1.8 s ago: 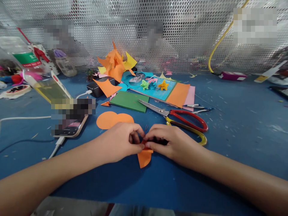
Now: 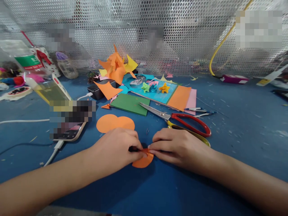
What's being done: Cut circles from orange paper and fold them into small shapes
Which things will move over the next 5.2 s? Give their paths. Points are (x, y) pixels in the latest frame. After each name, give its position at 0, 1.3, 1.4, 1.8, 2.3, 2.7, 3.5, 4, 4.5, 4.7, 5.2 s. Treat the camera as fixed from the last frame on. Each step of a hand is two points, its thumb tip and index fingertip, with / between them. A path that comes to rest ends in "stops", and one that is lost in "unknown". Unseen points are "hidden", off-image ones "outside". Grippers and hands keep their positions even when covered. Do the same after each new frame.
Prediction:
folded orange paper piece: (144, 158) (143, 158) (143, 158) (146, 154) (151, 141) (152, 149) (148, 144) (151, 146) (153, 144) (154, 150) (156, 151)
left hand: (145, 154)/(143, 154) (143, 152)/(140, 153) (143, 148)/(141, 151) (143, 145)/(140, 151) (144, 143)/(147, 145) (144, 145)/(147, 147) (146, 149)/(148, 156) (145, 144)/(149, 150) (143, 141)/(146, 144) (146, 144)/(152, 144) (150, 147)/(154, 150)
right hand: (154, 151)/(149, 152) (151, 147)/(149, 148) (151, 146)/(151, 149) (155, 143)/(154, 147) (159, 144)/(156, 140) (155, 147)/(153, 148) (155, 152)/(153, 153) (158, 147)/(155, 147) (160, 139)/(158, 142) (159, 144)/(160, 149) (161, 143)/(161, 149)

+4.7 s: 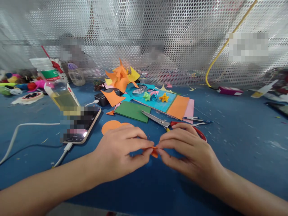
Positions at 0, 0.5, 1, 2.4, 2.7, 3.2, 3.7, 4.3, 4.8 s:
folded orange paper piece: (154, 152) (156, 152) (157, 154) (155, 155) (157, 156) (157, 155) (156, 159) (155, 157) (154, 151)
left hand: (148, 147)/(153, 147) (152, 148)/(155, 151) (150, 150)/(153, 151) (151, 154)/(152, 156) (152, 153)/(154, 154) (152, 155)/(155, 157) (151, 155)/(155, 160) (152, 157)/(153, 159) (153, 156)/(151, 157)
right hand: (159, 147)/(160, 151) (160, 146)/(160, 151) (161, 147)/(161, 152) (161, 153)/(160, 158) (162, 153)/(162, 158) (162, 153)/(163, 159) (160, 156)/(161, 161) (160, 157)/(158, 161) (160, 153)/(158, 159)

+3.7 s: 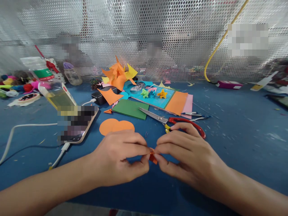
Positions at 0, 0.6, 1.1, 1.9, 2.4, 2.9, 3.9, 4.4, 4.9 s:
folded orange paper piece: (153, 156) (151, 154) (150, 148) (149, 146) (148, 142) (147, 142) (156, 143) (154, 142) (153, 139)
left hand: (147, 152)/(151, 157) (149, 154)/(149, 156) (150, 153)/(147, 155) (146, 150)/(149, 153) (149, 149)/(151, 151) (147, 148)/(145, 151) (149, 147)/(152, 148) (145, 147)/(153, 145) (149, 146)/(152, 136)
right hand: (157, 153)/(157, 157) (156, 153)/(155, 158) (156, 150)/(154, 155) (156, 146)/(154, 153) (155, 146)/(153, 150) (155, 147)/(151, 151) (155, 144)/(153, 143) (155, 144)/(155, 144) (153, 142)/(153, 141)

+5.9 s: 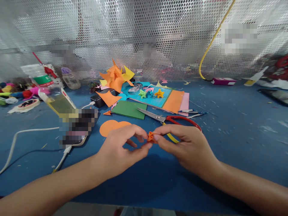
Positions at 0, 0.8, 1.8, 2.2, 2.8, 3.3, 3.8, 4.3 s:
folded orange paper piece: (151, 137) (150, 136) (147, 140) (147, 137) (147, 140) (145, 127) (146, 152) (147, 158)
left hand: (148, 145)/(146, 142) (146, 141)/(150, 140) (149, 146)/(144, 137) (143, 140)/(145, 137) (143, 138)/(144, 137) (145, 133)/(136, 117) (147, 141)/(145, 143) (144, 150)/(144, 153)
right hand: (156, 136)/(152, 140) (154, 139)/(149, 139) (152, 143)/(147, 147) (155, 139)/(148, 137) (155, 139)/(150, 138) (154, 145)/(151, 131) (148, 143)/(148, 143) (150, 148)/(147, 150)

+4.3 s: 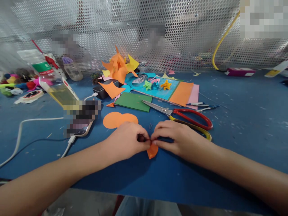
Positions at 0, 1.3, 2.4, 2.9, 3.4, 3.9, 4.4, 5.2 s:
folded orange paper piece: (152, 150) (154, 149) (153, 153) (151, 138) (154, 136) (155, 140) (155, 141) (157, 134)
left hand: (149, 142)/(149, 145) (149, 146)/(145, 151) (151, 145)/(149, 145) (151, 131)/(150, 137) (154, 133)/(157, 131) (157, 133)/(159, 133) (154, 137)/(158, 135) (155, 138)/(155, 137)
right hand: (155, 141)/(152, 142) (158, 143)/(156, 143) (154, 140)/(152, 143) (154, 130)/(153, 126) (157, 132)/(155, 133) (158, 131)/(157, 135) (158, 134)/(156, 138) (161, 134)/(158, 136)

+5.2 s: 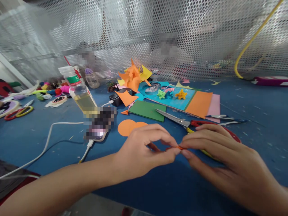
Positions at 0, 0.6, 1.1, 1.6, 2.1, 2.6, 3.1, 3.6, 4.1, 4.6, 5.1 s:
folded orange paper piece: (181, 148) (177, 151) (178, 146) (176, 144) (175, 147) (174, 153) (173, 130) (163, 124) (156, 134) hidden hidden
left hand: (180, 152)/(179, 151) (179, 153)/(174, 157) (176, 145)/(180, 138) (176, 146)/(180, 143) (179, 150)/(179, 147) (179, 152)/(174, 152) (174, 134)/(167, 132) (155, 118)/(153, 120) (153, 135)/(161, 133) (137, 114)/(138, 111) (143, 138)/(143, 124)
right hand: (186, 148)/(183, 150) (184, 151)/(182, 157) (184, 145)/(184, 148) (183, 144)/(182, 149) (185, 146)/(183, 149) (183, 150)/(180, 154) (190, 137)/(181, 128) (183, 142)/(174, 132) (180, 137)/(173, 129) (183, 138)/(176, 131) (181, 139)/(173, 132)

